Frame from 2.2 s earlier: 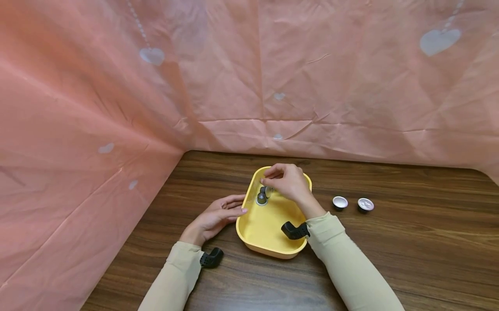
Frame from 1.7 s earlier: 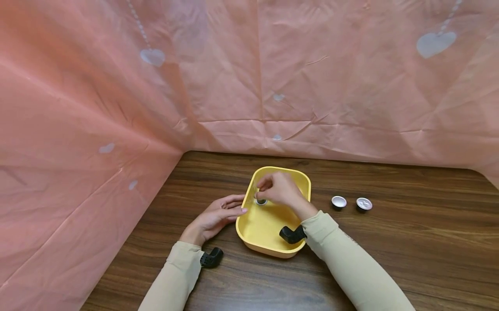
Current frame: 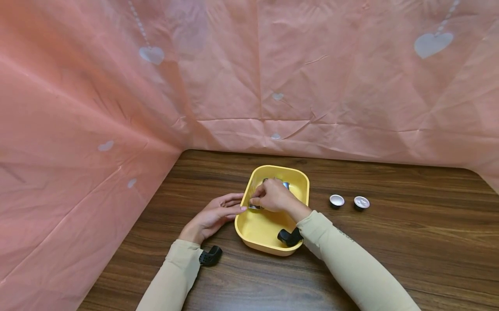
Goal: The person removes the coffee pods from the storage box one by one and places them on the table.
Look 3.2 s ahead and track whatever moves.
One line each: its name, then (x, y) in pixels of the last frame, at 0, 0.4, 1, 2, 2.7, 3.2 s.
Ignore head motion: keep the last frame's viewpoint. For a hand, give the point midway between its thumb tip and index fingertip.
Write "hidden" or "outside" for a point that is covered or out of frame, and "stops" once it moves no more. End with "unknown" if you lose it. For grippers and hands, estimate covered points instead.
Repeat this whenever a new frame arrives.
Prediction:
dark coffee pod with silver lid: (254, 206) (256, 204) (255, 202) (254, 208) (254, 203) (258, 190)
right hand: (256, 201) (259, 196) (258, 202) (259, 211) (258, 207) (262, 194)

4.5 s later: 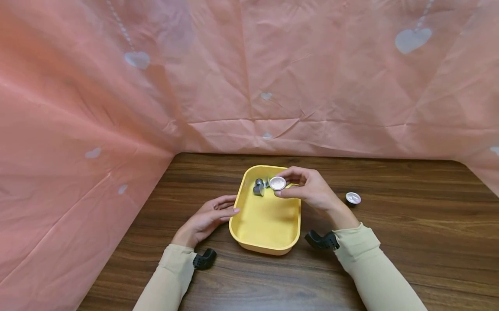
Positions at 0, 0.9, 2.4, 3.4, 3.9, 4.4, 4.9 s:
dark coffee pod with silver lid: (278, 184) (317, 186) (381, 195) (372, 201) stops
right hand: (280, 186) (316, 187) (378, 196) (370, 199) (374, 196) (375, 200) (384, 191)

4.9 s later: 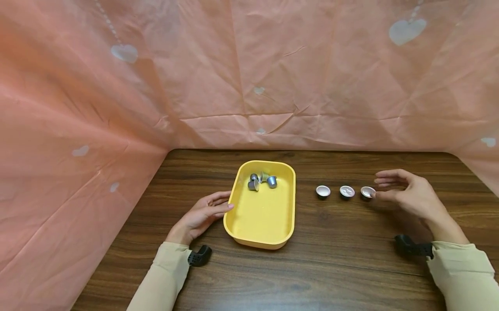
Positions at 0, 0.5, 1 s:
right hand: (377, 184) (371, 168) (328, 152)

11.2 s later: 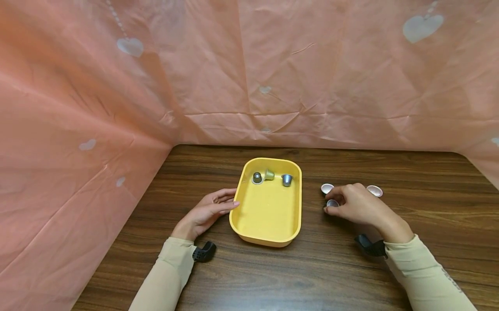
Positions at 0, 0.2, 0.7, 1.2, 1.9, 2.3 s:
right hand: (328, 206) (328, 206) (330, 204) (334, 200) (341, 186) (337, 174)

